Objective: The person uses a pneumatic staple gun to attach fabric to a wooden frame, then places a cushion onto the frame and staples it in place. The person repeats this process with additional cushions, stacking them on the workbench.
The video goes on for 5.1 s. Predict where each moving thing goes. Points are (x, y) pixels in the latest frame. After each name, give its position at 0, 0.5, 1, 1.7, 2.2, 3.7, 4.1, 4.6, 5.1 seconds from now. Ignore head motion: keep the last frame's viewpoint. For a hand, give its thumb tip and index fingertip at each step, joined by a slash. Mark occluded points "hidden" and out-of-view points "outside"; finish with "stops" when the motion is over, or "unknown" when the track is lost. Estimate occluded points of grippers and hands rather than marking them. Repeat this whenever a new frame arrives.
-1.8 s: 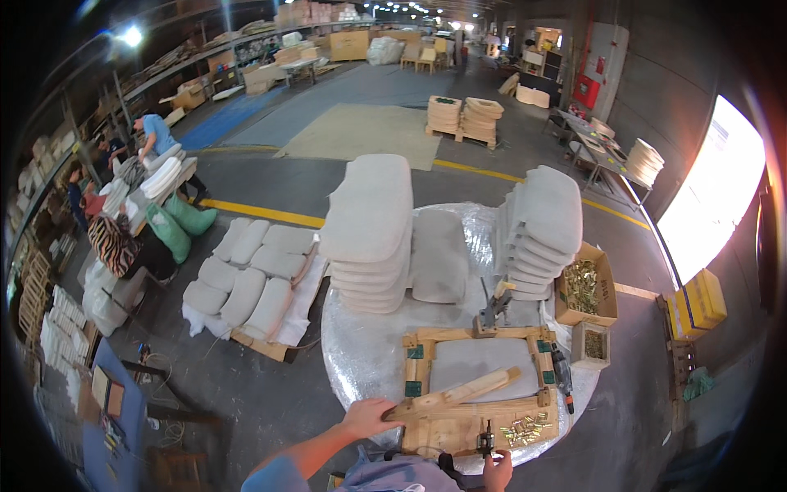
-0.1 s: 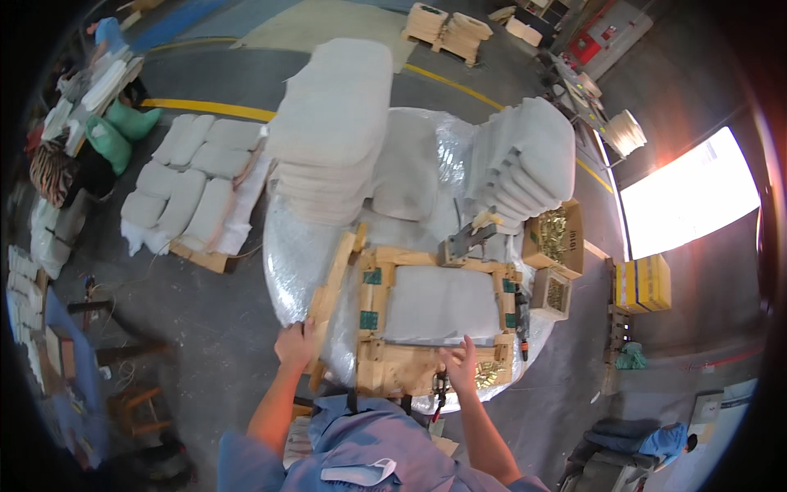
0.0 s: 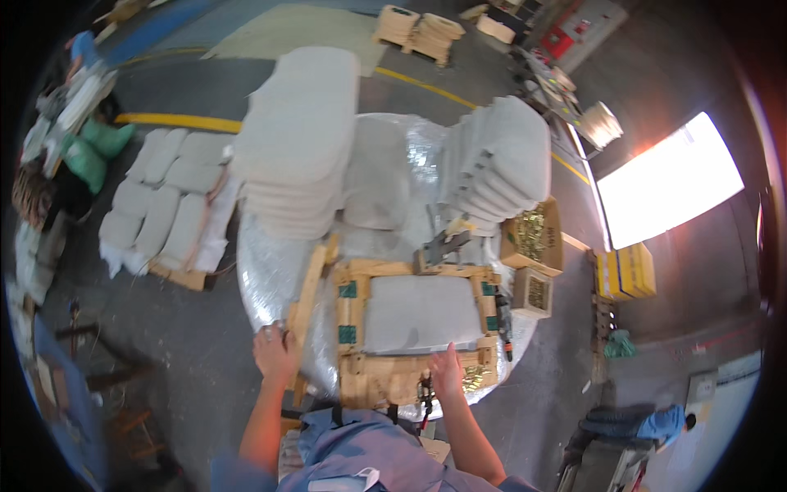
grey upholstered cushion: (423, 314) (426, 307) (441, 310) (450, 308) (493, 356) (547, 142) stops
grey upholstered cushion: (376, 172) (376, 172) (376, 172) (376, 172) (376, 172) (376, 172) (378, 168) (418, 134) (480, 218)
left hand: (293, 333)/(278, 327) (310, 317)/(284, 298) (341, 324)/(317, 294) (387, 314)/(395, 287) (415, 362)/(416, 326) (356, 260)/(354, 260) (356, 199)/(349, 207) (388, 140)/(383, 142) (345, 323)/(353, 285)
right hand: (451, 346)/(447, 346) (453, 320)/(437, 331) (461, 328)/(451, 329) (445, 387)/(430, 372) (417, 407)/(396, 389) (510, 263)/(503, 255) (436, 399)/(432, 395) (437, 401)/(431, 396) (499, 350)/(486, 336)

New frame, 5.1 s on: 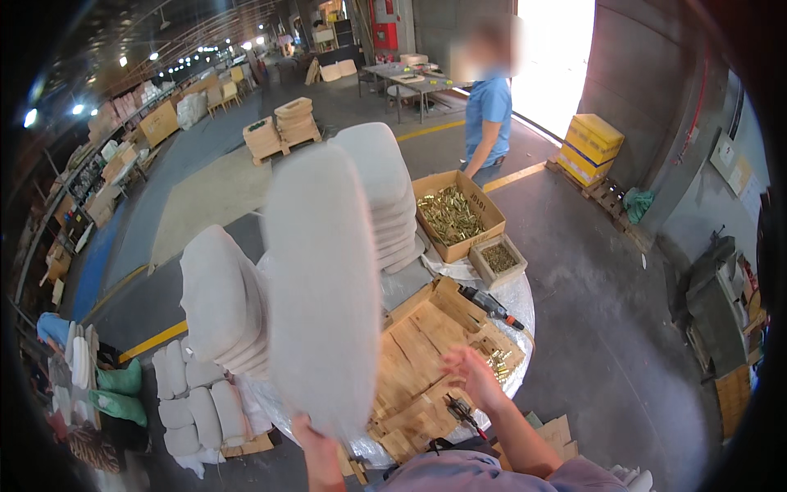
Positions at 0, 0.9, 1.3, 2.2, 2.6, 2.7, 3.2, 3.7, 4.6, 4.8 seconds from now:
grey upholstered cushion: (322, 293) (478, 369) (441, 349) (415, 354) (412, 357) (413, 358) (418, 351) (410, 353) stops
left hand: (309, 413)/(309, 385) (397, 434)/(432, 426) (365, 404)/(375, 409) (360, 419)/(351, 421) (357, 421)/(349, 423) (361, 422)/(349, 425) (437, 402)/(406, 401) (488, 343)/(476, 312) (474, 326)/(454, 307) (461, 314)/(445, 301)
right hand: (466, 351)/(451, 347) (539, 328)/(512, 327) (496, 336)/(485, 332) (462, 349)/(453, 348) (463, 360)/(457, 363) (472, 355)/(470, 358) (465, 297)/(464, 294) (470, 303)/(466, 305) (462, 298)/(467, 302) (461, 303)/(466, 306)

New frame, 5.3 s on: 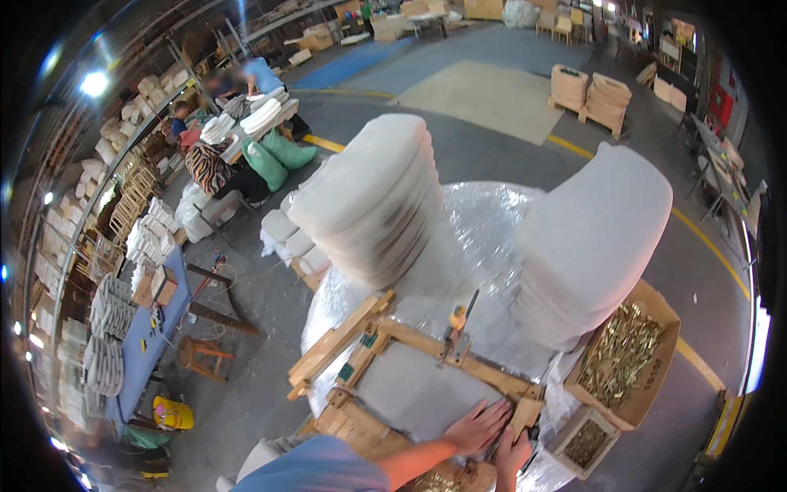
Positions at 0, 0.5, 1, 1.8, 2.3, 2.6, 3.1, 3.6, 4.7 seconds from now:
left hand: (497, 434)/(508, 412) (458, 427)/(471, 409) (384, 384)/(371, 358) (417, 337)/(418, 327) (422, 338)/(419, 332) (422, 338)/(418, 333) (423, 336)/(418, 332) (424, 336)/(419, 331) (385, 431)/(398, 424)
right hand: (511, 425)/(517, 424) (498, 417)/(502, 416) (498, 389)/(515, 375) (497, 390)/(514, 376) (503, 370)/(511, 373) (507, 365)/(513, 373) (504, 364)/(510, 369) (505, 365)/(510, 370) (369, 477)/(390, 486)

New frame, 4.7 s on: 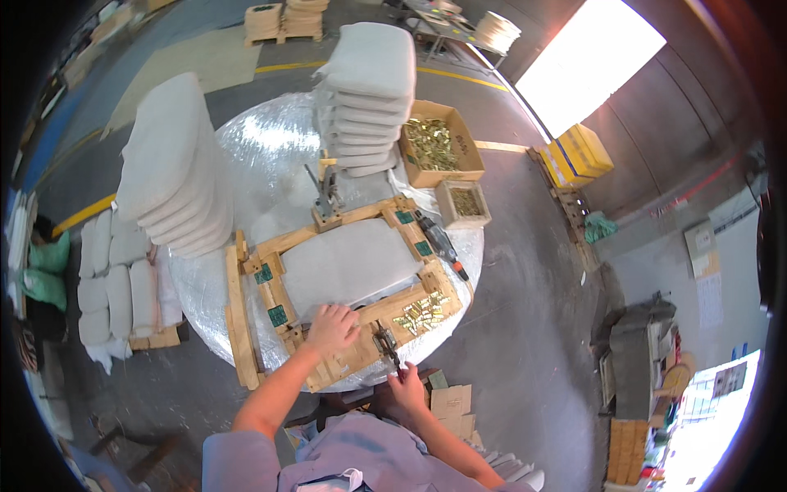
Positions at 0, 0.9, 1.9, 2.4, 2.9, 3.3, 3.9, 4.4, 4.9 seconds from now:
red-handled toggle clamp: (387, 346) (384, 344) (386, 343) (382, 332) (363, 328) (361, 323) (382, 333) stops
left hand: (354, 326)/(354, 309) (355, 326)/(351, 304) (361, 324)/(350, 288) (360, 324)/(350, 289) (354, 325)/(348, 291) (353, 324)/(347, 292) (312, 273)/(298, 250) (310, 269)/(299, 253) (298, 246)/(291, 246)
right hand: (390, 376)/(406, 364) (394, 373)/(396, 369) (407, 367)/(410, 368) (370, 335)/(378, 327) (353, 326)/(362, 323) (351, 318)/(361, 319) (414, 224)/(420, 222) (412, 226)/(420, 222) (366, 215)/(367, 213)

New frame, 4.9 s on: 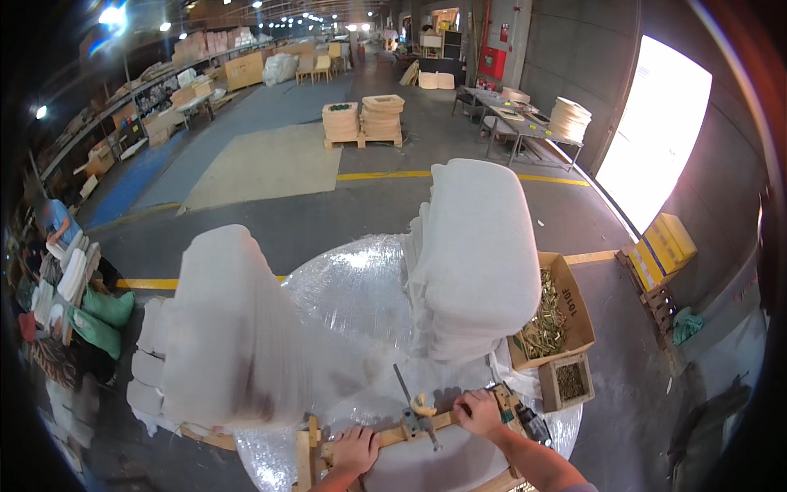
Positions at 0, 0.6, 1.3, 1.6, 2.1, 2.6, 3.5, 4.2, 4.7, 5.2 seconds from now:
long wooden clamping bar: (303, 465) (303, 465) (303, 465) (303, 465) (303, 465) (303, 465) (315, 479) (402, 472) (417, 441) (424, 436)
left hand: (379, 435)/(371, 432) (374, 430)/(368, 428) (369, 436)/(363, 434) (371, 432)/(366, 431) (378, 427)/(371, 426) (383, 425)/(375, 424) outside outside (386, 461)/(386, 449) (414, 458)/(410, 444)
right hand: (459, 406)/(461, 403) (460, 399)/(466, 397) (487, 417)/(488, 402) (491, 413)/(488, 399) (451, 375)/(449, 360) (406, 363)/(415, 361) (410, 357)/(418, 350) (409, 350)/(419, 343) (410, 348)/(419, 338) (413, 354)/(421, 353)

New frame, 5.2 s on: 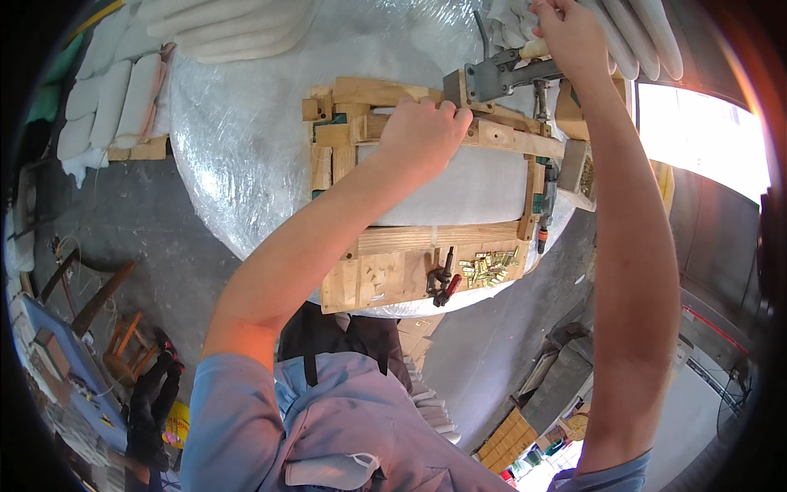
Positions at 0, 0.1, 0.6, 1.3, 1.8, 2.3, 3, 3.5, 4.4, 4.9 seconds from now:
long wooden clamping bar: (449, 128) (451, 126) (453, 128) (453, 125) (431, 126) (439, 116) (437, 128) stops
yellow-handled toggle clamp: (510, 70) (511, 70) (511, 69) (502, 72) (470, 83) (479, 82) (452, 88) (456, 91) (494, 85) (494, 85)
left hand: (444, 146)/(447, 122) (445, 146)/(448, 123) (445, 145)/(449, 122) (448, 134)/(452, 123) (436, 149)/(433, 124) (439, 148)/(438, 121) (435, 151)/(431, 121) (437, 148)/(423, 120) (340, 178)/(301, 150) (324, 200)/(297, 190)
right hand: (544, 3)/(541, 13) (544, 3)/(542, 12) (538, 1)/(540, 9) outside/(514, 4) outside (457, 3)/(451, 14) (430, 23)/(426, 29) (426, 23)/(426, 34) (511, 180)/(527, 169) (506, 199)/(519, 170)

